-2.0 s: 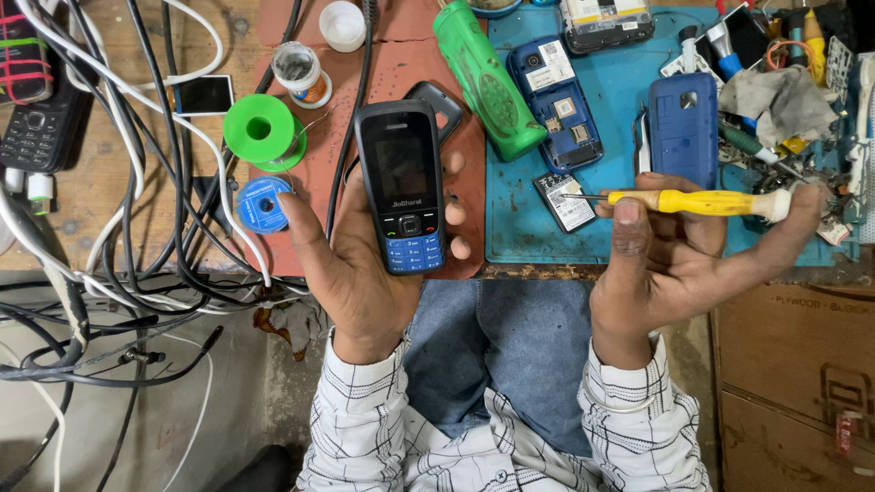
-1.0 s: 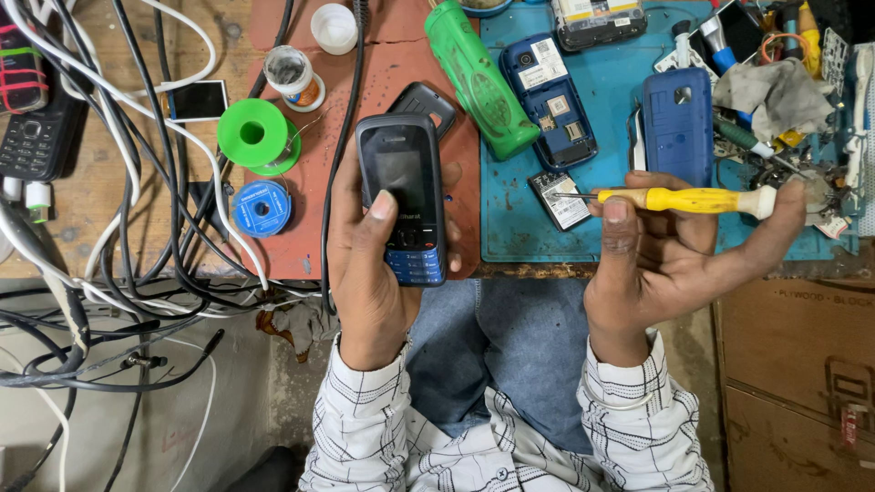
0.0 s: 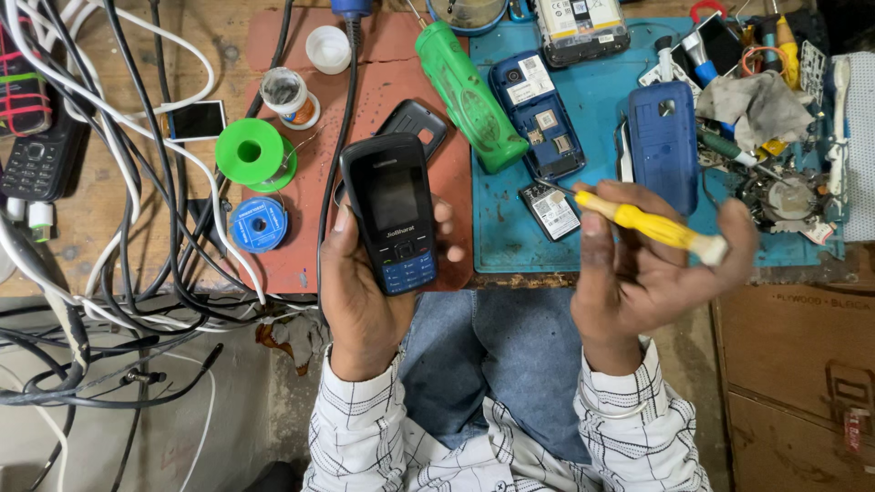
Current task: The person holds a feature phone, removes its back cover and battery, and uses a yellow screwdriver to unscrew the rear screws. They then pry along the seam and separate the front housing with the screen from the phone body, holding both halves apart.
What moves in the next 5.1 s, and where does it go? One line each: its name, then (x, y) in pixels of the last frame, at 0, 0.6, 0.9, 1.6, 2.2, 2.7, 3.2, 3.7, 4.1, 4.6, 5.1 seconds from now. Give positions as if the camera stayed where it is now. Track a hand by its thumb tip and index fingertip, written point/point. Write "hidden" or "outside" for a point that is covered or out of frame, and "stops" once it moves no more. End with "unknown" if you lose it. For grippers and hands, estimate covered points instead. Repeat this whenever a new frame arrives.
black feature phone: (391, 213) (462, 233) stops
yellow screwdriver with white cap: (640, 223) (632, 232) (622, 235) (585, 222) (585, 222) (611, 216) (628, 217) (627, 218) (640, 220) (636, 221) (618, 227)
left hand: (336, 214)/(398, 179) (479, 269)/(469, 196) (485, 265)/(473, 192) (487, 267)/(481, 192) (490, 266)/(485, 195) (488, 266)/(486, 196) (488, 266)/(484, 193) (492, 265)/(482, 192) (501, 266)/(442, 153) (450, 228)/(420, 181) (496, 261)/(470, 189)
right hand: (605, 214)/(733, 214) (587, 239)/(722, 228) (577, 243)/(700, 228) (573, 239)/(639, 189) (574, 236)/(639, 193) (581, 234)/(669, 189) (597, 232)/(695, 201) (600, 236)/(705, 198) (607, 239)/(719, 203) (603, 243)/(720, 202) (584, 244)/(690, 209)

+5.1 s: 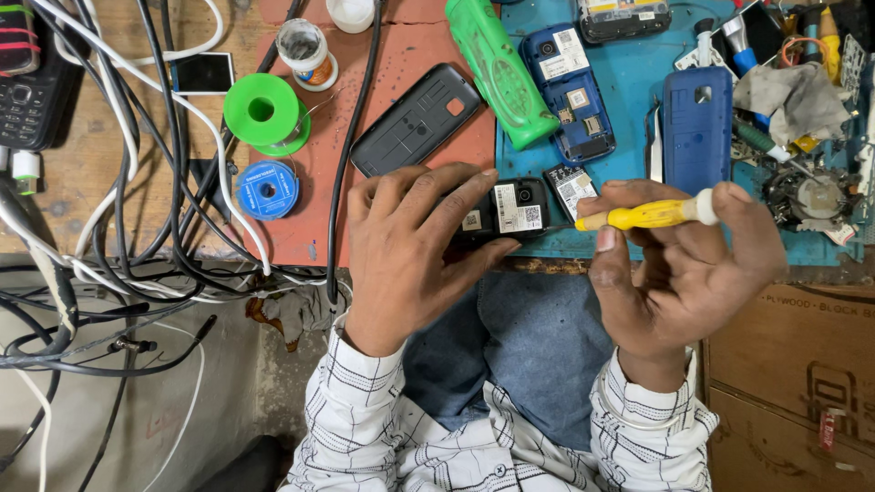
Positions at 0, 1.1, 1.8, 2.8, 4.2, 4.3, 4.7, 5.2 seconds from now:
yellow screwdriver with white cap: (641, 216) (637, 173) (598, 159) (624, 148) (612, 165) (660, 186) (640, 226) (615, 227)
right hand: (603, 233)/(721, 201) (603, 191)/(708, 164) (576, 180)/(648, 133) (596, 174)/(685, 124) (585, 189)/(680, 143) (606, 201)/(734, 166) (597, 240)/(711, 212) (579, 250)/(675, 208)

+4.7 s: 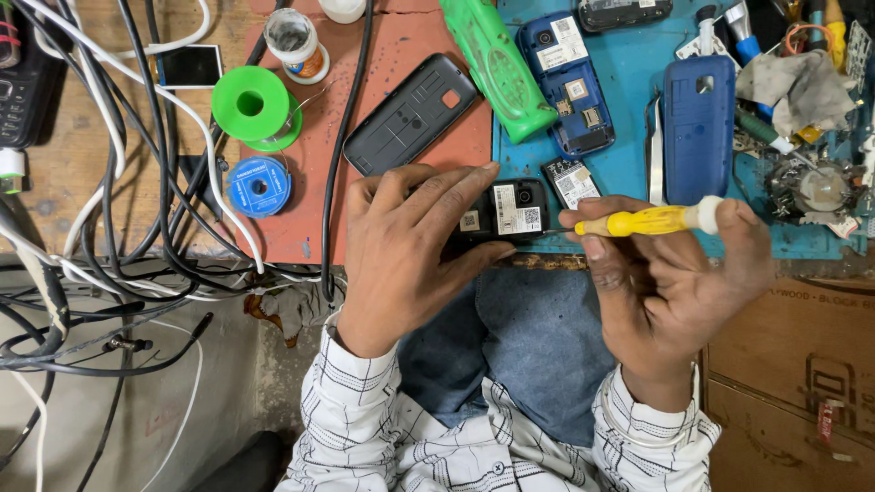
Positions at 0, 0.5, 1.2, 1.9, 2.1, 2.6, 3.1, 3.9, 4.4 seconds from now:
black feature phone: (484, 215) (483, 216) (484, 214) (482, 213) (484, 213) (481, 214) (483, 213) (427, 187) (472, 168)
yellow screwdriver with white cap: (640, 221) (614, 222) (618, 208) (582, 235) (609, 202) (598, 220) (597, 224) (669, 127) (677, 160)
blue phone back cover: (699, 127) (699, 127) (699, 127) (699, 127) (699, 127) (699, 127) (699, 127) (695, 106) (695, 126)
left hand: (508, 252)/(488, 160) (511, 252)/(489, 159) (508, 253)/(491, 161) (506, 250)/(490, 159) (507, 252)/(491, 161) (506, 254)/(492, 162) (507, 250)/(493, 162) (481, 219)/(429, 165) (327, 158)/(479, 111)
right hand: (596, 235)/(713, 206) (578, 245)/(676, 203) (578, 225)/(689, 164) (564, 250)/(612, 218) (566, 231)/(626, 186) (565, 228)/(615, 195) (575, 234)/(661, 186) (577, 185)/(595, 168) (583, 237)/(607, 229)

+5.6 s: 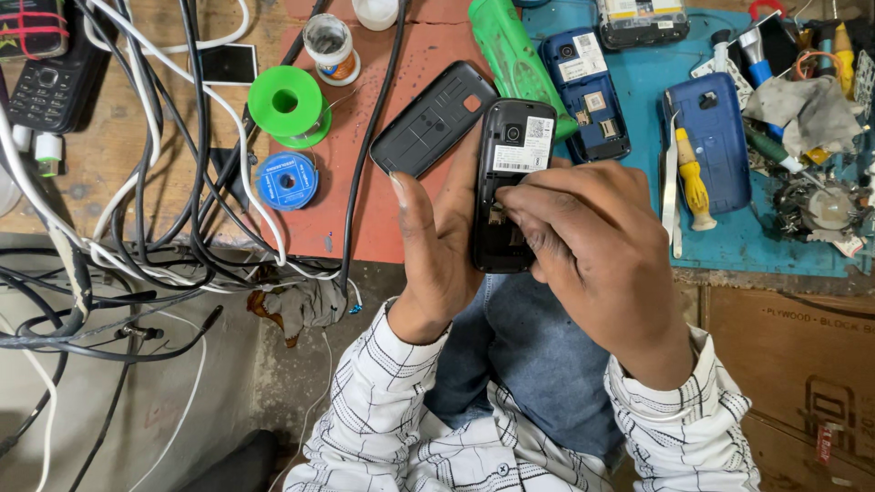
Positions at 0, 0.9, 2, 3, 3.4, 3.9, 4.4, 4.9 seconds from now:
black feature phone: (511, 184) (510, 182) (510, 192) (479, 184) (496, 187) (513, 191) (506, 198) (515, 176)
phone battery: hidden hidden hidden (590, 200) (643, 226) (553, 231) (498, 233) hidden
small red SIM card: hidden hidden hidden (470, 218) (479, 220) (492, 221) hidden hidden
left hand: (388, 180)/(498, 114) (388, 182)/(494, 120) (373, 200)/(494, 115) (347, 202)/(460, 117) (369, 194)/(478, 116) (397, 186)/(505, 112) (377, 190)/(500, 122) (497, 204)/(490, 112)
right hand: (521, 221)/(514, 189) (512, 205)/(513, 174) (513, 236)/(508, 201) (586, 228)/(615, 204) (672, 243)/(635, 220) (576, 228)/(602, 194) (498, 240)/(515, 192) (556, 221)/(540, 188)

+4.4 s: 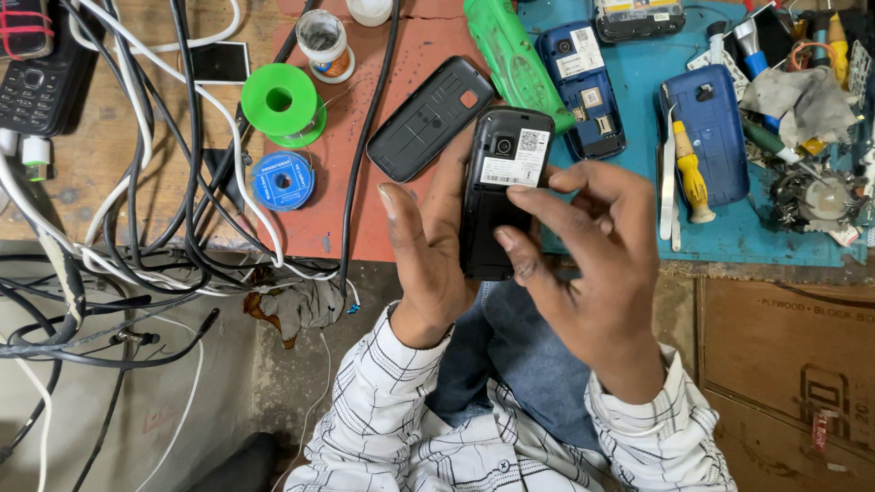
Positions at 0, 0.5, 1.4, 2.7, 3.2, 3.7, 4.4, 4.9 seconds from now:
black feature phone: (505, 194) (513, 172) (503, 197) (464, 195) (468, 199) stops
phone battery: (498, 230) hidden hidden (558, 199) stops
blue feature phone: (581, 92) (581, 92) (581, 92) (606, 71) (678, 83) (668, 99) (724, 94) (713, 98)
left hand: (374, 189)/(496, 118) (495, 201)/(487, 108) (473, 197)/(504, 125) (465, 197)/(439, 145) (471, 202)/(445, 149) (473, 207)/(444, 153) stops
right hand: (497, 236)/(513, 188) (554, 217)/(537, 184) (491, 280)/(540, 226) (602, 128)/(618, 105) (677, 160)/(647, 122) (653, 180)/(631, 137) (675, 186)/(672, 151) (671, 183)/(663, 139)

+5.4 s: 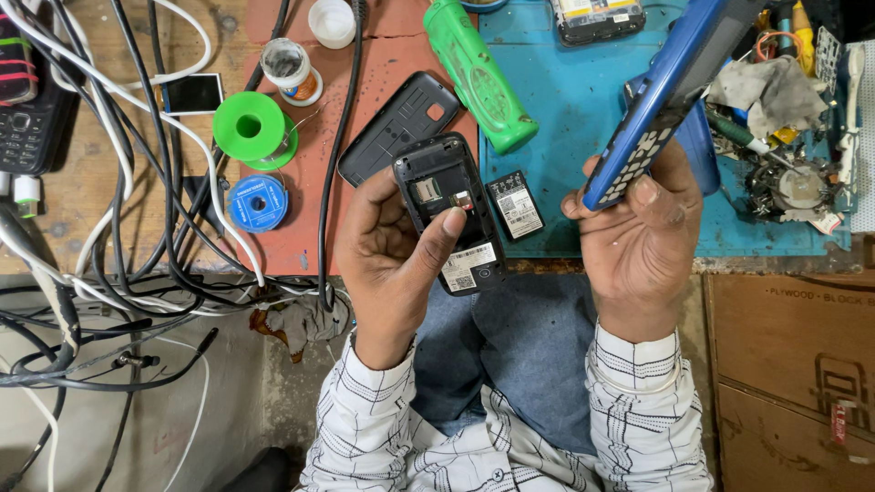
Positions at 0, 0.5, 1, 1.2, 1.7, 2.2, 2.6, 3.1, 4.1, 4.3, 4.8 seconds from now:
black feature phone: (448, 213) (449, 215) (449, 216) (449, 215) (448, 216) (446, 229) (478, 194) (458, 191) (389, 188) stops
blue feature phone: (664, 98) (659, 100) (653, 101) (652, 103) (647, 102) (644, 101) (662, 91) (647, 95) (610, 99) (608, 103) (603, 106)
left hand: (454, 219)/(423, 167) (455, 221)/(424, 170) (457, 221)/(423, 167) (457, 220)/(423, 168) (455, 222)/(424, 170) (446, 223)/(380, 150) (442, 222)/(394, 220) (421, 221)/(395, 218) (440, 218)/(357, 132) (389, 209)/(349, 133) (266, 231)/(345, 134)
right hand: (644, 184)/(634, 136) (643, 186)/(638, 135) (646, 189)/(635, 131) (645, 187)/(635, 136) (642, 188)/(628, 139) (637, 190)/(627, 139) (650, 184)/(638, 132) (641, 179)/(633, 133) (619, 188)/(608, 130) stops

